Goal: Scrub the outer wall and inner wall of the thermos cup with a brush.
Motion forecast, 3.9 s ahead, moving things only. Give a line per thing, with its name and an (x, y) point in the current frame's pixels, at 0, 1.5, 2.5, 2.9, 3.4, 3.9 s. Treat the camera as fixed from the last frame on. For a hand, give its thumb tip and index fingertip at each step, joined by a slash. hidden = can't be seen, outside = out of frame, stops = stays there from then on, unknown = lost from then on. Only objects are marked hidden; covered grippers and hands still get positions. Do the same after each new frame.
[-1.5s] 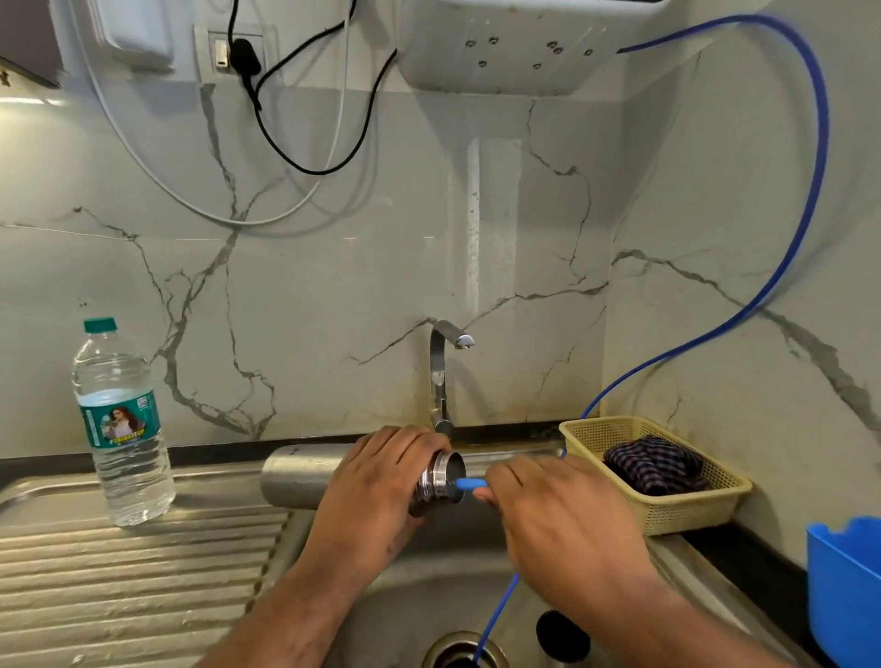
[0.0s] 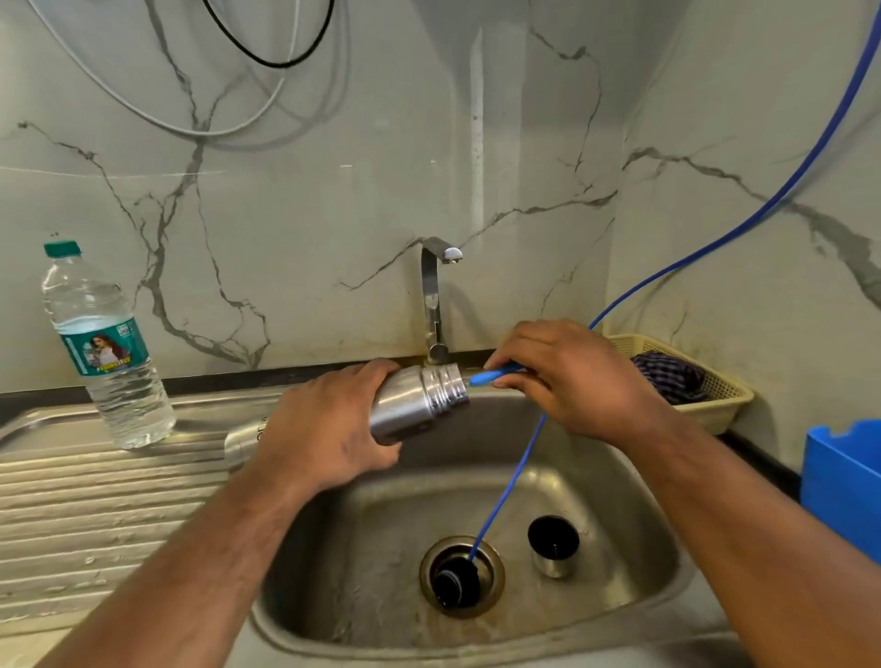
stainless steel thermos: (350, 419) (301, 389) (288, 384) (298, 381) (300, 384) (292, 381)
blue and white bottle brush: (478, 379) (497, 356) (481, 373) (491, 376) (485, 363) (480, 366)
left hand: (410, 444)/(403, 358) (345, 436)/(354, 351) (342, 426)/(354, 349) (348, 423)/(355, 343) (349, 424)/(356, 341) (340, 418)/(347, 343)
right hand: (491, 381)/(484, 365) (527, 343)/(519, 347) (489, 393)/(504, 386) (500, 356)/(508, 382) (498, 356)/(502, 367) (492, 373)/(499, 369)

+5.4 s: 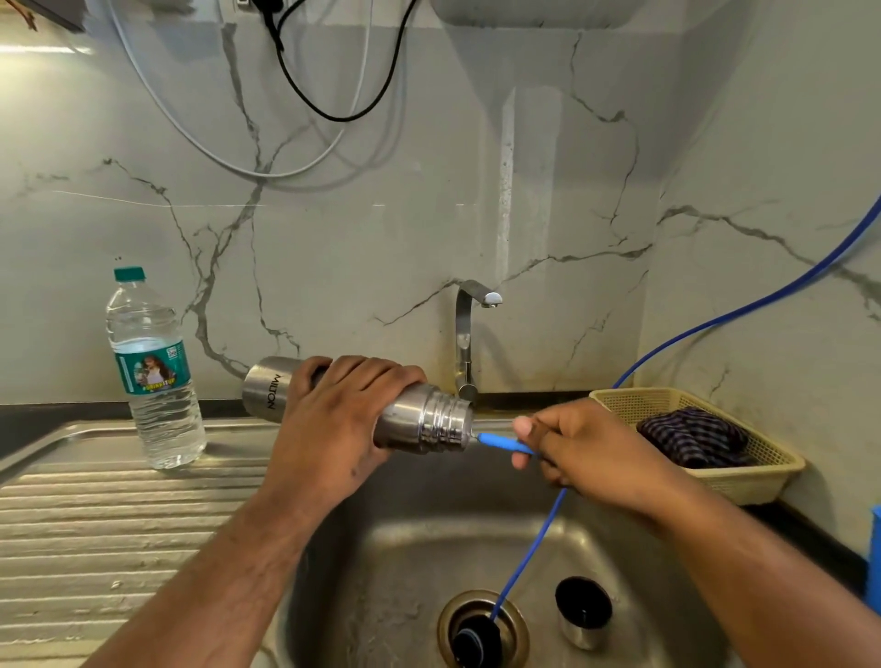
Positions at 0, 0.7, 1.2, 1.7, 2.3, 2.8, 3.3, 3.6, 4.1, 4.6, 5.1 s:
stainless steel thermos: (358, 406) (356, 403) (352, 404) (361, 398) (335, 401) (371, 406) (385, 410) (414, 385) (362, 411) (377, 427) (383, 436)
blue and white bottle brush: (487, 439) (484, 426) (486, 423) (489, 441) (515, 395) (487, 436) (512, 397) (529, 384) (483, 448) (496, 443) (517, 407)
left hand: (396, 453)/(414, 380) (393, 452)/(411, 377) (391, 452)/(404, 374) (394, 451)/(422, 379) (380, 451)/(390, 363) (411, 463)/(429, 382) (434, 420)/(415, 357) (465, 441)/(428, 352) (396, 468)/(404, 387) (413, 480)/(421, 397) (445, 465)/(434, 382)
right hand: (512, 412)/(516, 457) (507, 439)/(520, 438) (502, 441)/(516, 424) (505, 417)/(519, 452) (563, 386)/(564, 390) (495, 426)/(533, 459) (538, 390)/(555, 398) (555, 377)/(569, 395) (497, 429)/(516, 480) (503, 422)/(549, 455) (518, 410)/(521, 401)

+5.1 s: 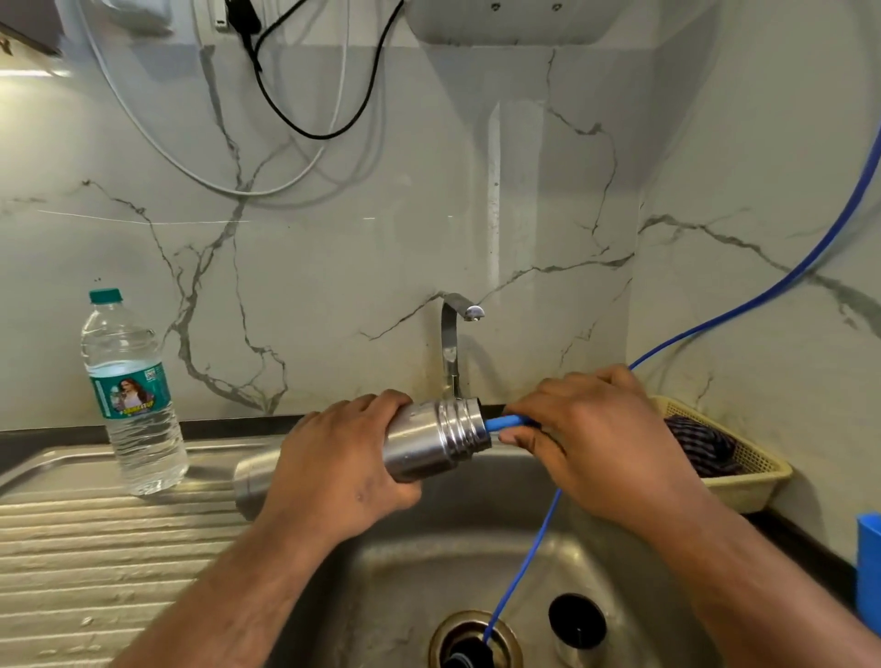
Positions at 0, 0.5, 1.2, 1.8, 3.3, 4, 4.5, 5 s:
stainless steel thermos: (363, 456) (377, 466) (351, 465) (353, 462) (352, 459) (370, 474) (360, 475) (329, 455)
blue and white bottle brush: (497, 423) (505, 439) (475, 481) (474, 475) (462, 470) (485, 463) (474, 469) (498, 443)
left hand: (428, 484)/(415, 399) (437, 500)/(431, 409) (404, 499)/(407, 414) (394, 504)/(408, 421) (390, 498)/(398, 418) (416, 505)/(422, 420) (409, 501)/(412, 419) (378, 489)/(380, 409)
right hand: (497, 427)/(502, 417) (503, 416)/(527, 442) (476, 477)/(488, 496) (472, 465)/(477, 458) (472, 456)/(465, 453) (474, 460)/(486, 446) (469, 473)/(489, 482) (521, 438)/(525, 449)

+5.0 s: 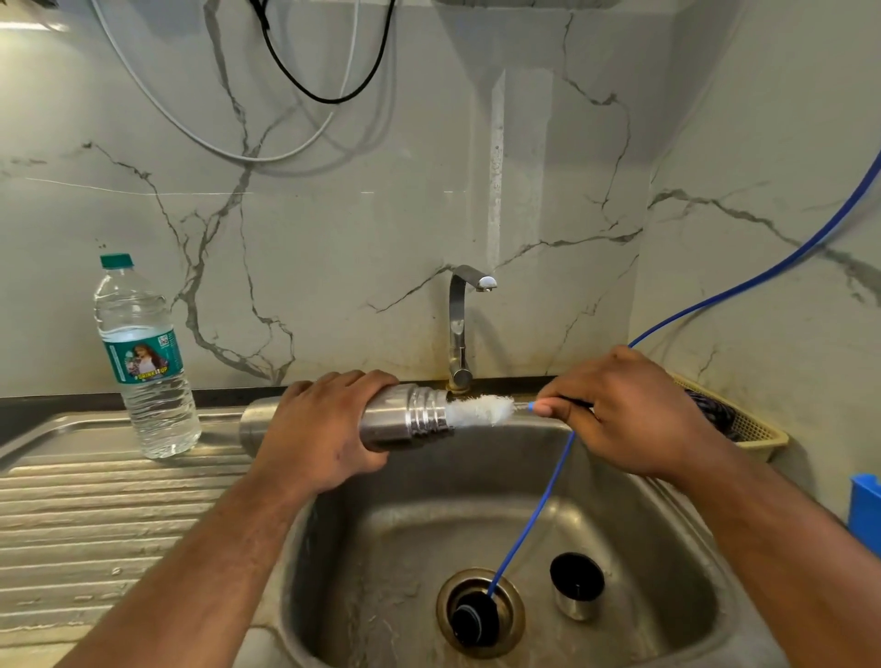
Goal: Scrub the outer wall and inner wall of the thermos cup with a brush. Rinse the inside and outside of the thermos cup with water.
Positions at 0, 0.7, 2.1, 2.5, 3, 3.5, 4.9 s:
stainless steel thermos: (346, 419) (370, 429) (354, 406) (340, 388) (451, 445) (402, 419) (511, 507)
blue and white bottle brush: (512, 408) (527, 394) (529, 399) (517, 420) (548, 406) (631, 302) outside
left hand: (393, 452)/(394, 376) (418, 458)/(415, 381) (406, 441)/(405, 370) (392, 427)/(398, 357) (487, 496)/(485, 403) (447, 464)/(430, 383) (573, 524)/(539, 444)
right hand: (536, 402)/(537, 414) (550, 381)/(555, 389) (547, 387)/(540, 400) (523, 402)/(523, 441) (549, 442)/(551, 442) (686, 268)/(667, 278) outside

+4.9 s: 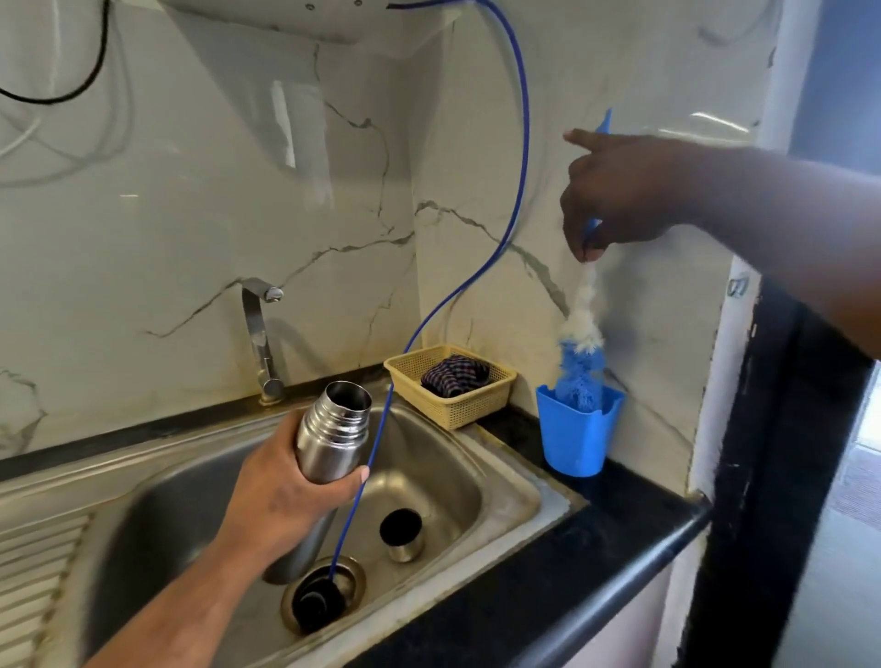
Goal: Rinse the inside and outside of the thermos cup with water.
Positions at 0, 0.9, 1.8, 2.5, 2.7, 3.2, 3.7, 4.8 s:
stainless steel thermos: (317, 482) (303, 488) (295, 486) (282, 466) (287, 457) (298, 451) (294, 461) (290, 444)
blue and white bottle brush: (588, 282) (563, 315) (539, 319) stops
left hand: (369, 478)/(334, 424) (354, 477)/(316, 426) (347, 474)/(306, 424) (217, 410)/(179, 410) (250, 390)/(243, 358) (257, 393)/(280, 354) (316, 412)/(297, 407) (294, 449)/(284, 416)
right hand: (648, 225)/(652, 232) (562, 288)/(519, 289) (436, 269)/(411, 263) (265, 507)/(275, 440) (302, 488)/(293, 430) (321, 467)/(306, 422) (323, 463)/(298, 421) (267, 439)/(294, 387)

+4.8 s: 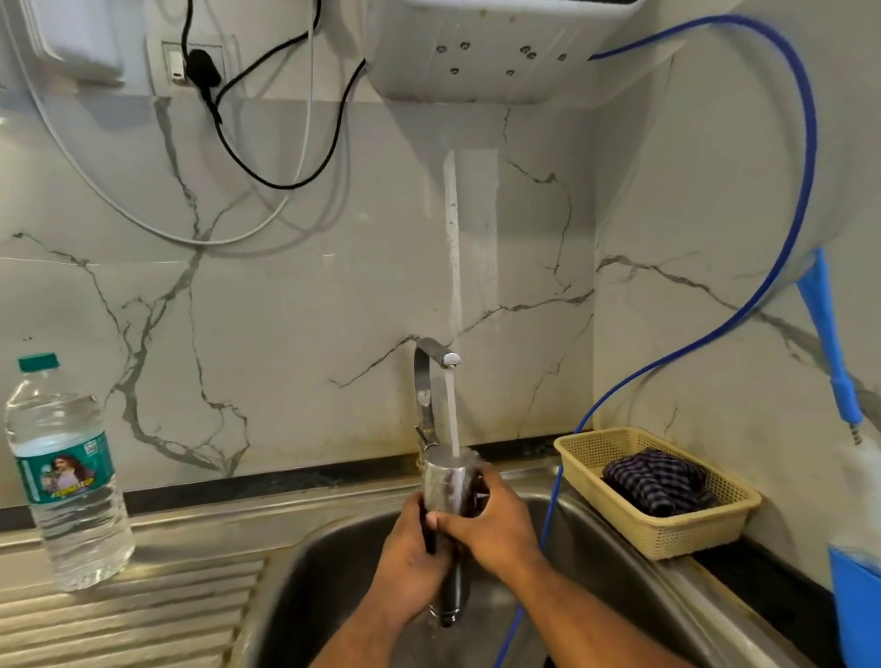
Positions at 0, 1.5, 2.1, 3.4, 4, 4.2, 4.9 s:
stainless steel thermos: (449, 530) (442, 551) (456, 559) (456, 525) (459, 521) (455, 524) (450, 532)
left hand: (452, 537)/(444, 494) (475, 571)/(434, 523) (480, 531)/(452, 502) (471, 501)/(455, 503) (429, 486)/(438, 501) (432, 488)/(440, 505) (454, 499)/(446, 497)
right hand: (427, 521)/(457, 462) (418, 517)/(459, 450) (453, 469)/(475, 451) (439, 570)/(451, 514) (440, 557)/(462, 510) (434, 559)/(455, 514) (426, 560)/(448, 525)

